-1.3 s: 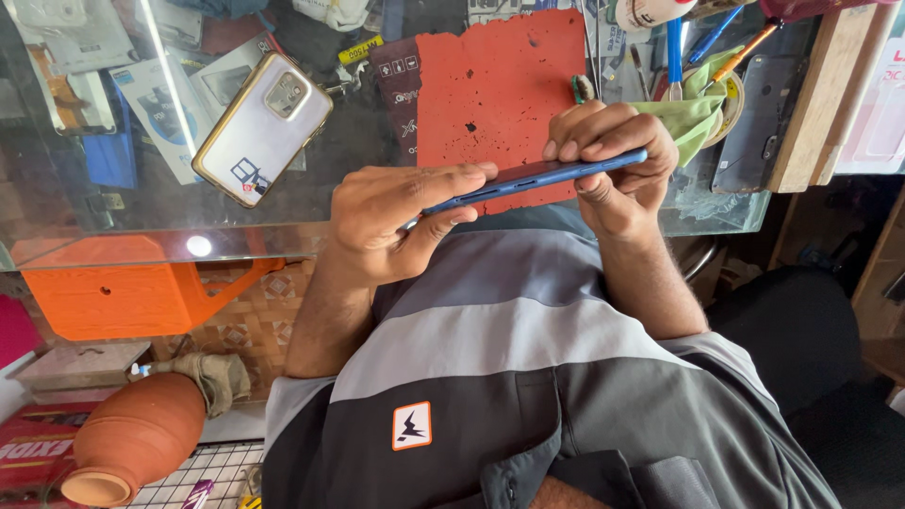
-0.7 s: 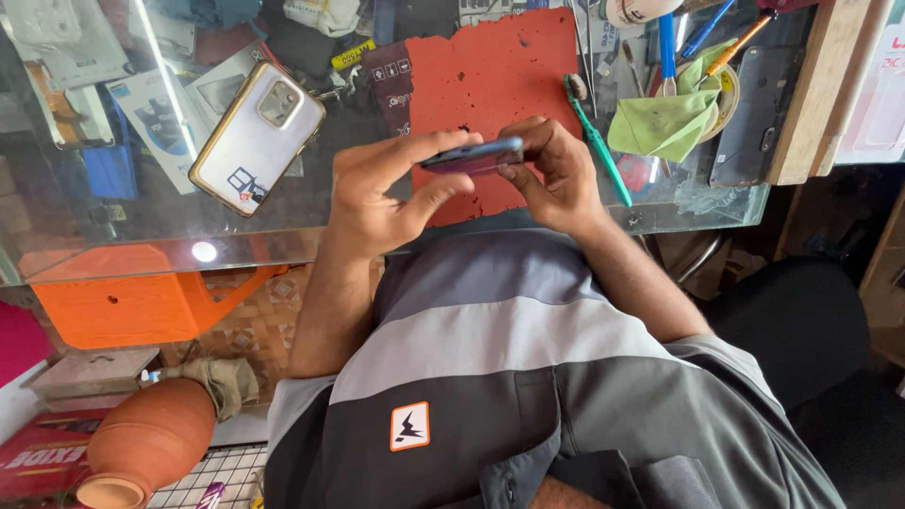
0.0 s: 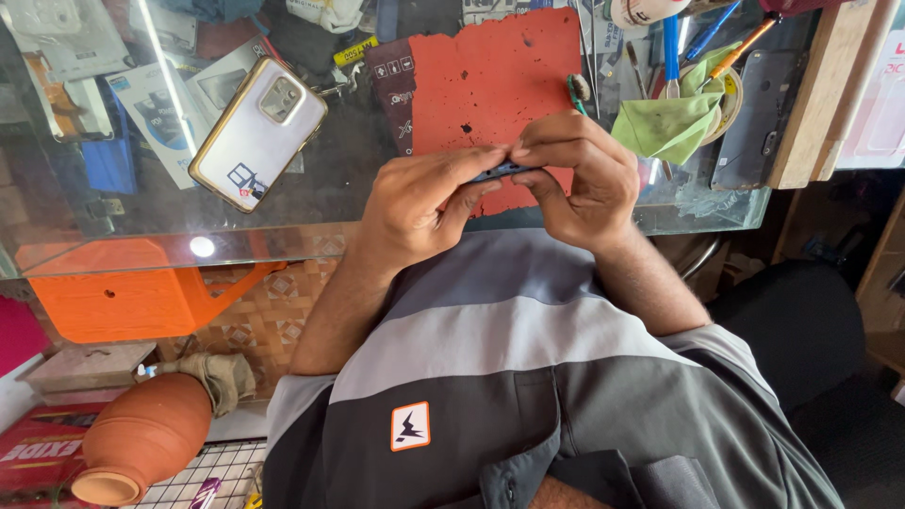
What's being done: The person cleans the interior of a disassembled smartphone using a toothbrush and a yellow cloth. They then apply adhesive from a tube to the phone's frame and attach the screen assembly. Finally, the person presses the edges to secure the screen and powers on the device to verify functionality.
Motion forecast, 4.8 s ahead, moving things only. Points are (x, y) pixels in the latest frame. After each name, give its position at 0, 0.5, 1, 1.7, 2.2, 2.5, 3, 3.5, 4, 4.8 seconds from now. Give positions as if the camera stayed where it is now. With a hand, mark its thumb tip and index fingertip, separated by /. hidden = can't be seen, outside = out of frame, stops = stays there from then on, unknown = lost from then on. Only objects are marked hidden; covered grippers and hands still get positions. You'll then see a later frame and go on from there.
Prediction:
blue smartphone with black screen: (502, 171) (516, 160) (517, 160) (515, 158) (537, 149) (530, 154) (517, 139) (490, 109) (481, 106) (477, 102)
green toothbrush: (578, 99) (578, 99) (578, 99) (578, 99) (578, 99) (578, 99) (578, 99) (577, 118) (576, 132) (602, 117)
left hand: (494, 185)/(497, 150) (505, 172)/(509, 141) (510, 175)/(511, 142) (512, 166)/(527, 133) (529, 169)/(527, 136) (523, 169)/(524, 139) (538, 188)/(499, 103) (496, 153)/(473, 71) (492, 150)/(461, 68) (489, 141)/(462, 77)
right hand: (512, 165)/(525, 152) (550, 163)/(560, 126) (555, 153)/(564, 138) (516, 208)/(507, 170) (593, 176)/(587, 126) (565, 160)/(570, 130) (565, 139)/(571, 125) (592, 106)/(573, 107) (563, 117)/(566, 102) (601, 120)/(607, 119)

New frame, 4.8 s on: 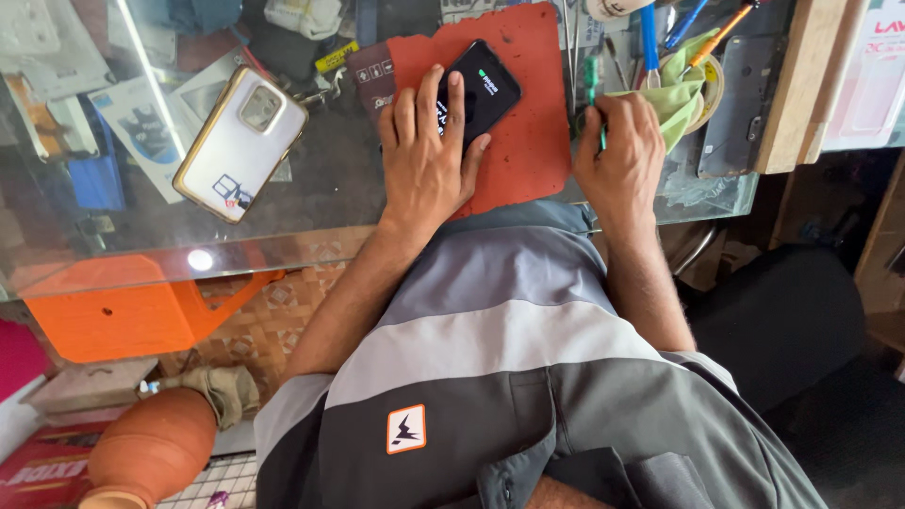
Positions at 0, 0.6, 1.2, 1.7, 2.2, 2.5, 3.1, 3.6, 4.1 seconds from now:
blue smartphone with black screen: (470, 99) (454, 104) (453, 102) (444, 104) (441, 114) stops
yellow-green cloth: (676, 106) (676, 106) (676, 106) (653, 121) (666, 103) stops
orange-handled tool: (718, 35) (718, 35) (718, 35) (718, 35) (752, 8) outside hidden hidden hidden
metal tweezers: (571, 64) (571, 64) (571, 64) (571, 64) (584, 9) (615, 41) (736, 67) outside hidden
thin metal pry tool: (617, 65) (617, 65) (617, 65) (617, 65) (617, 65) (617, 65) hidden hidden (670, 131)
left hand: (484, 137)/(453, 74) (482, 134)/(455, 77) (491, 133)/(461, 79) (493, 124)/(458, 88) (575, 59)/(554, 54) (595, 92)/(576, 96) (702, 93)/(697, 70) (614, 85)/(631, 70) (622, 107)/(652, 88)
right hand: (594, 110)/(600, 109) outside/(890, 29) (816, 12)/(817, 35) (695, 109)/(697, 109) (720, 38)/(739, 9) outside (747, 73)/(749, 63) outside unknown

